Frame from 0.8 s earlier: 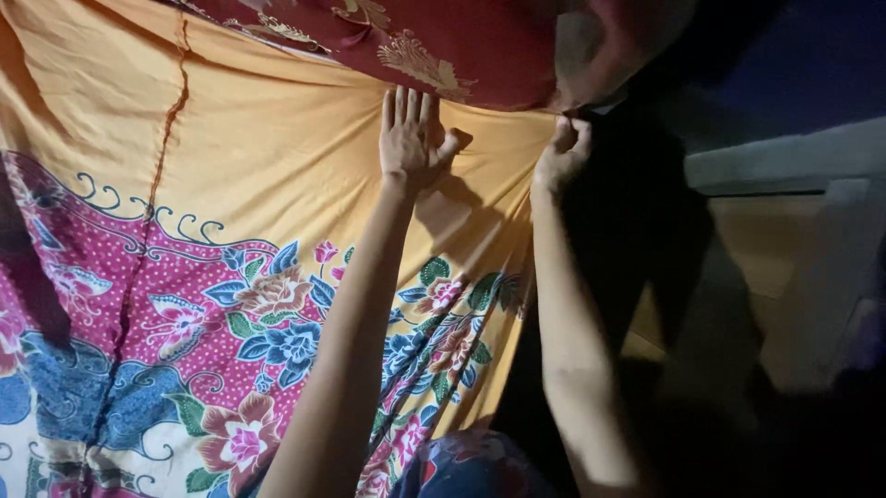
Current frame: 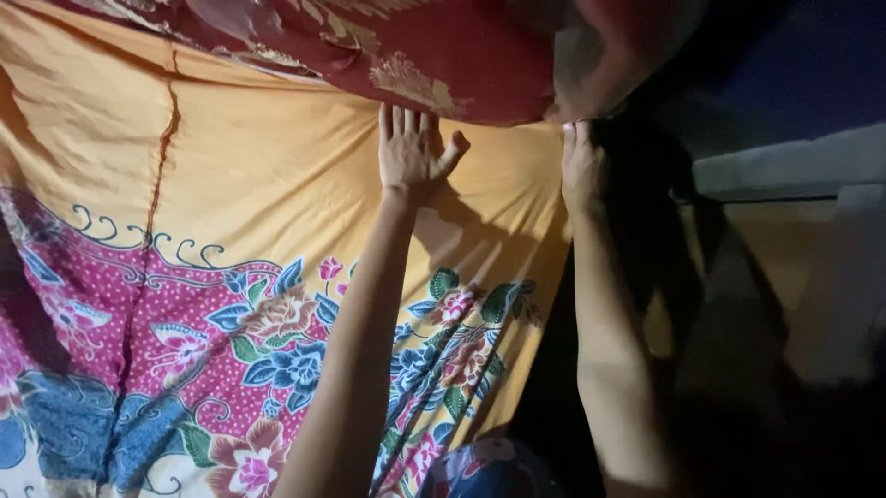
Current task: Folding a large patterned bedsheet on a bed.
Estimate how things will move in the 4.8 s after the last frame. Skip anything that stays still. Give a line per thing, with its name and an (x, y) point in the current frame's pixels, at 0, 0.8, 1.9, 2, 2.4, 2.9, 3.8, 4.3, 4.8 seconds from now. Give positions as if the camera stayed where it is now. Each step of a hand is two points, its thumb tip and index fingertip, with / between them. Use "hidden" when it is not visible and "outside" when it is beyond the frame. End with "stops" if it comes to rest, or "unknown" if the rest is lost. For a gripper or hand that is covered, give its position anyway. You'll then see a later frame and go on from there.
yellow and pink floral bedsheet: (263, 311) (258, 304) (239, 303) (236, 305) (223, 308) (215, 312) (171, 332) (161, 320) (167, 293)
left hand: (463, 129)/(426, 91) (440, 151)/(408, 100) (366, 170)/(337, 123) (360, 164)/(335, 119) (365, 158)/(331, 116) (357, 157)/(322, 112) (249, 149)/(234, 125) (194, 147)/(176, 96) (228, 104)/(218, 72)
right hand: (570, 125)/(575, 115) (575, 153)/(571, 132) (527, 148)/(534, 151) (527, 149)/(536, 150) (531, 164)/(531, 177) (532, 146)/(533, 161) (387, 183)/(390, 177) (365, 183)/(375, 161) (370, 192)/(380, 174)

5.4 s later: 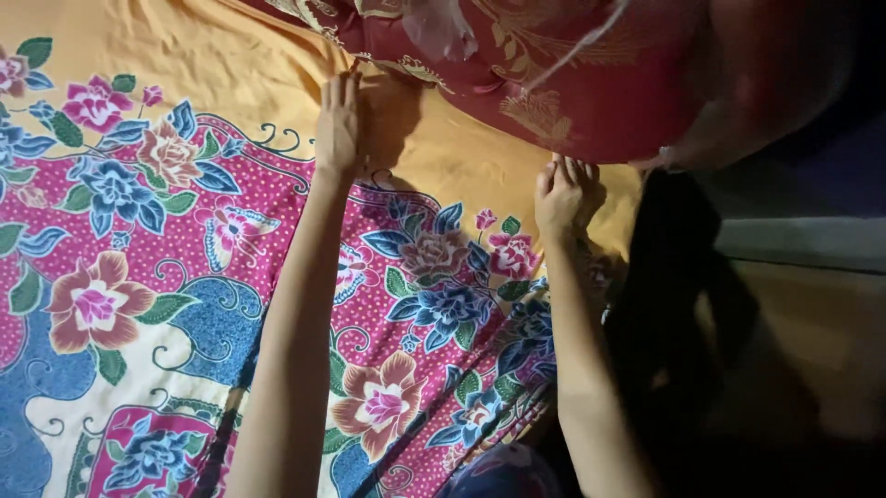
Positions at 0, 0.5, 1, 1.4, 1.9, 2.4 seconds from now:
left hand: (350, 107)/(354, 68) (365, 74)/(348, 36) (377, 75)/(350, 39) (462, 153)/(462, 113) (474, 145)/(467, 110) (482, 130)/(476, 96)
right hand: (555, 160)/(556, 152) (558, 159)/(560, 157) (557, 156)/(558, 159) (557, 163)/(556, 166) (560, 162)/(561, 176) (564, 160)/(562, 178)

